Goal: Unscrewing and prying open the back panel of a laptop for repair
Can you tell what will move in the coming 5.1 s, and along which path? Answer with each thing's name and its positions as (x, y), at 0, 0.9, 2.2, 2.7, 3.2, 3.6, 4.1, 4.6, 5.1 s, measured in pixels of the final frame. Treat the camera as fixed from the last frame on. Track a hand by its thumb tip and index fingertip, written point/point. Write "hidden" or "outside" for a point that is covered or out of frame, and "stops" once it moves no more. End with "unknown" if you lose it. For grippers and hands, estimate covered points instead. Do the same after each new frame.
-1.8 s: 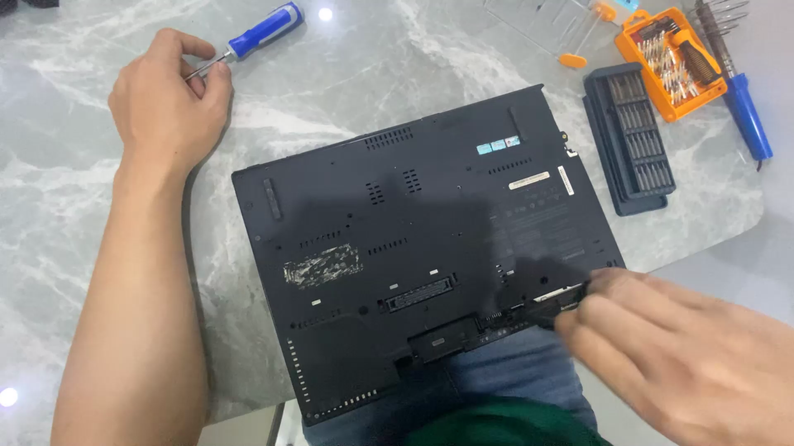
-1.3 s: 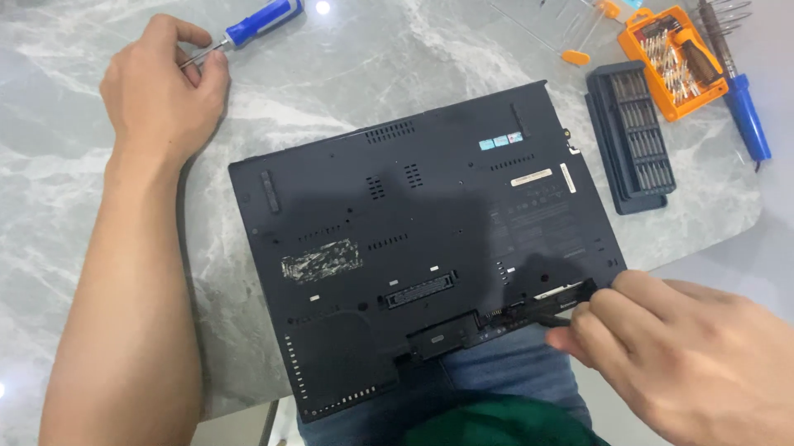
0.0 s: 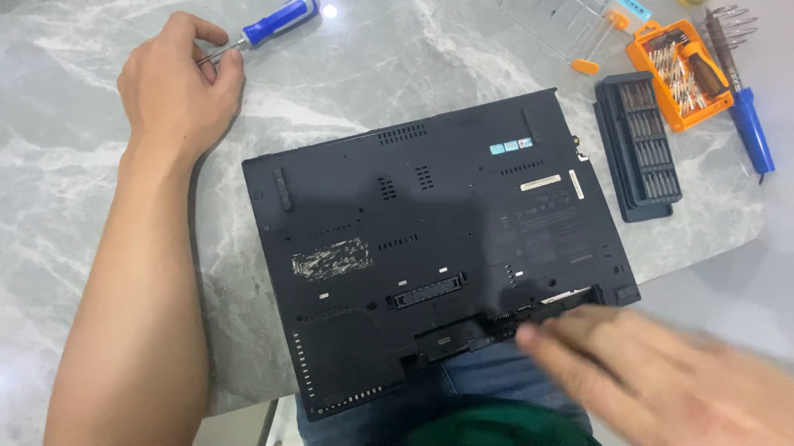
gray precision screwdriver: hidden (604, 352) (644, 346) (615, 323) outside outside outside outside (582, 164)
right hand: outside/(525, 329) outside/(538, 315) outside/(563, 329) (616, 344)/(621, 317) outside outside outside outside (607, 164)/(603, 158)

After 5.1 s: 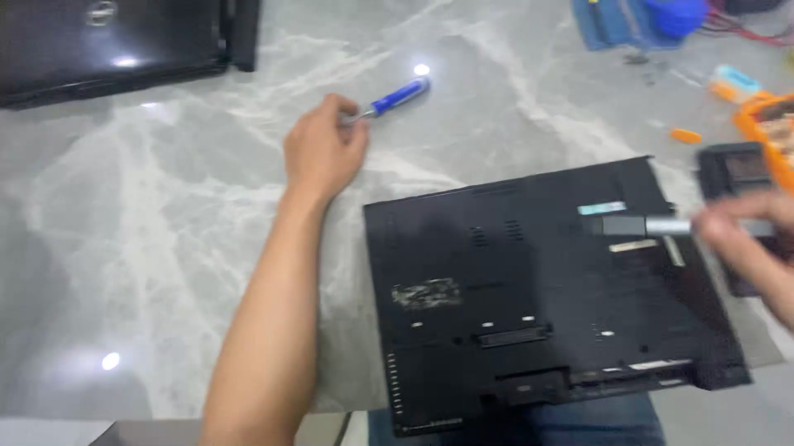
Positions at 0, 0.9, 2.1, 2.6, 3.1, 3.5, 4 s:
gray precision screwdriver: (676, 227) (577, 346) (523, 354) (543, 357) (543, 356) (543, 355) (530, 354)
right hand: (704, 229)/(700, 222) (584, 355)/(640, 350) (541, 391)/(582, 380) (548, 372)/(601, 374) (572, 371)/(601, 395) (545, 369)/(612, 392) (552, 373)/(599, 385)

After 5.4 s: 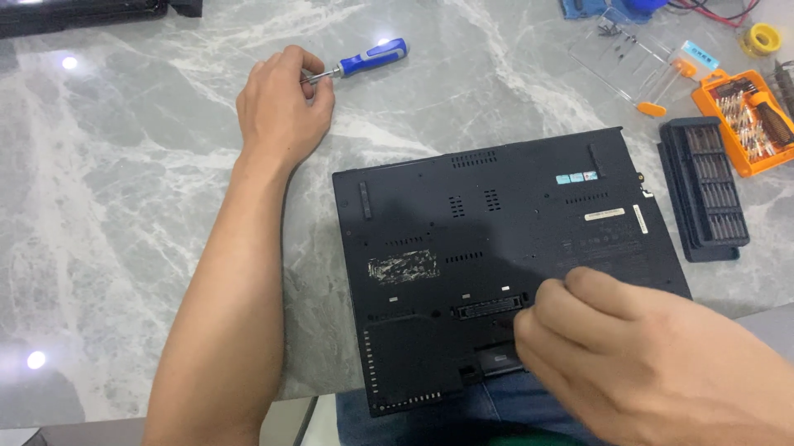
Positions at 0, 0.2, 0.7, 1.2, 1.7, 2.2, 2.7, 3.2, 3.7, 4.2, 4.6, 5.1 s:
gray precision screwdriver: (511, 326) (512, 327) (553, 336) (530, 338) (520, 325) (535, 333) (548, 336) (556, 324) (568, 343) (583, 339) (764, 164) (719, 45)
tiny black screw: hidden hidden hidden hidden hidden hidden hidden hidden (495, 326) (492, 323) (579, 154) (639, 37)
right hand: (528, 355)/(547, 325) (534, 367)/(537, 343) (556, 415)/(496, 315) (544, 414)/(473, 385) (534, 344)/(609, 343) (535, 364)/(519, 287) outside/(495, 328) (554, 391)/(494, 313) outside/(530, 352) outside/(553, 350) outside (753, 29)/(754, 26)

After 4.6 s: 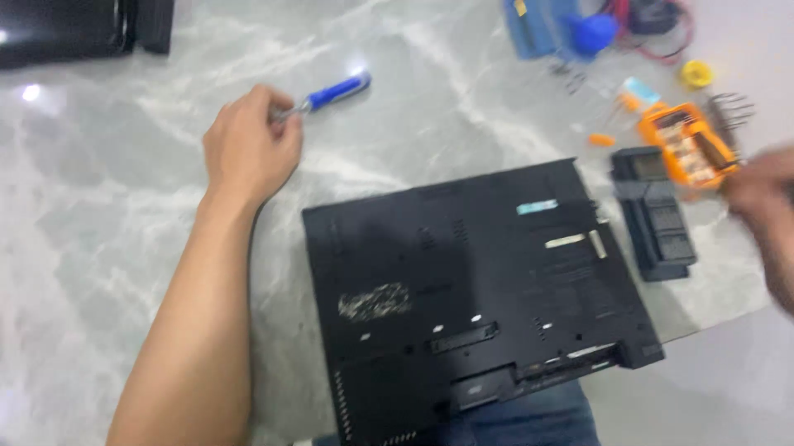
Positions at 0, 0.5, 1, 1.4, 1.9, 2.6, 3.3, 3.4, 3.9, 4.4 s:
gray precision screwdriver: (695, 190) (649, 83) (640, 77) (586, 156) (410, 311) (357, 358) hidden hidden hidden (388, 351)
blue-handled screwdriver: (315, 100) (322, 92) (320, 93) (307, 101) (304, 104) (307, 104) (307, 100) (306, 100) (280, 107) (281, 125)
tiny black screw: (533, 184) (582, 76) (578, 67) hidden hidden hidden hidden hidden hidden hidden
left hand: (291, 120)/(289, 110) (297, 112)/(295, 107) (296, 115)/(293, 108) (280, 120)/(280, 111) (278, 120)/(274, 118) (282, 119)/(276, 117) (285, 116)/(285, 112) (287, 115)/(281, 112) (260, 122)/(257, 127) (254, 141)/(257, 142)
right hand: (734, 194)/(736, 191) (675, 71)/(676, 68) (673, 66)/(669, 65) (610, 140)/(593, 142) (400, 320)/(404, 304) (360, 375)/(409, 359) (330, 413)/(354, 405) (315, 424)/(340, 417) (335, 371)/(393, 364) (384, 422)/(453, 359)

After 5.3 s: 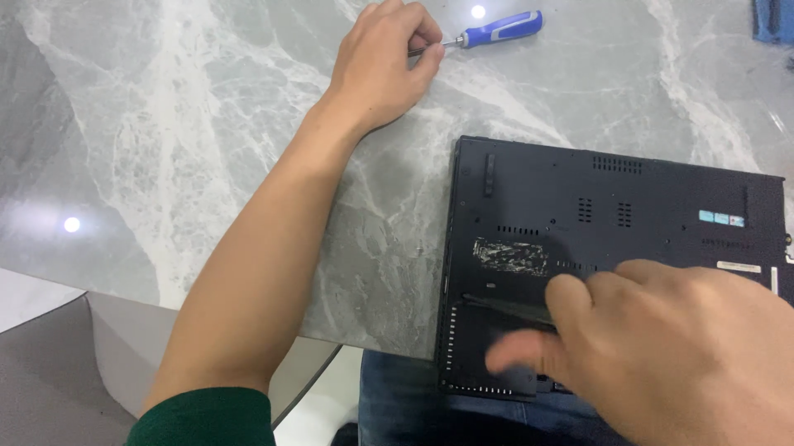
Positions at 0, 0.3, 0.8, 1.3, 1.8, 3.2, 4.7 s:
black laptop: (620, 279) (620, 279) (620, 279) (620, 279) (620, 279) (620, 279) (675, 161)
gray precision screwdriver: (531, 311) (509, 305) (515, 305) (521, 304) (527, 304) (590, 193) hidden
left hand: (432, 49)/(431, 52) (432, 48)/(431, 52) (431, 43)/(430, 48) (435, 47)/(431, 21) (449, 119)/(424, 76) (421, 57)/(394, 83) (538, 13)/(487, 82)
right hand: (496, 372)/(623, 356) (508, 327)/(572, 322) (534, 368)/(465, 323) (516, 370)/(481, 317) (561, 323)/(513, 286) (589, 177)/(585, 160) (584, 96)/(618, 95)

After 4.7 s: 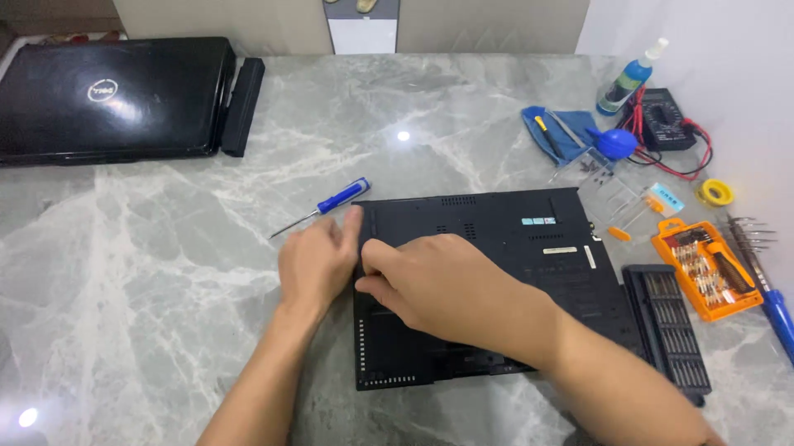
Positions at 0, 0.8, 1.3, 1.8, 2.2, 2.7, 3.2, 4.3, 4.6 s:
left hand: (355, 211)/(336, 257) (324, 213)/(316, 202) (326, 212)/(316, 201) (319, 215)/(308, 208) stops
right hand: (362, 285)/(388, 277) (368, 279)/(393, 282) (374, 289)/(411, 280) (341, 291)/(367, 281) (354, 328)/(352, 294) (363, 289)/(371, 280) (363, 291)/(371, 287) (363, 297)/(357, 279) (360, 293)/(360, 290)

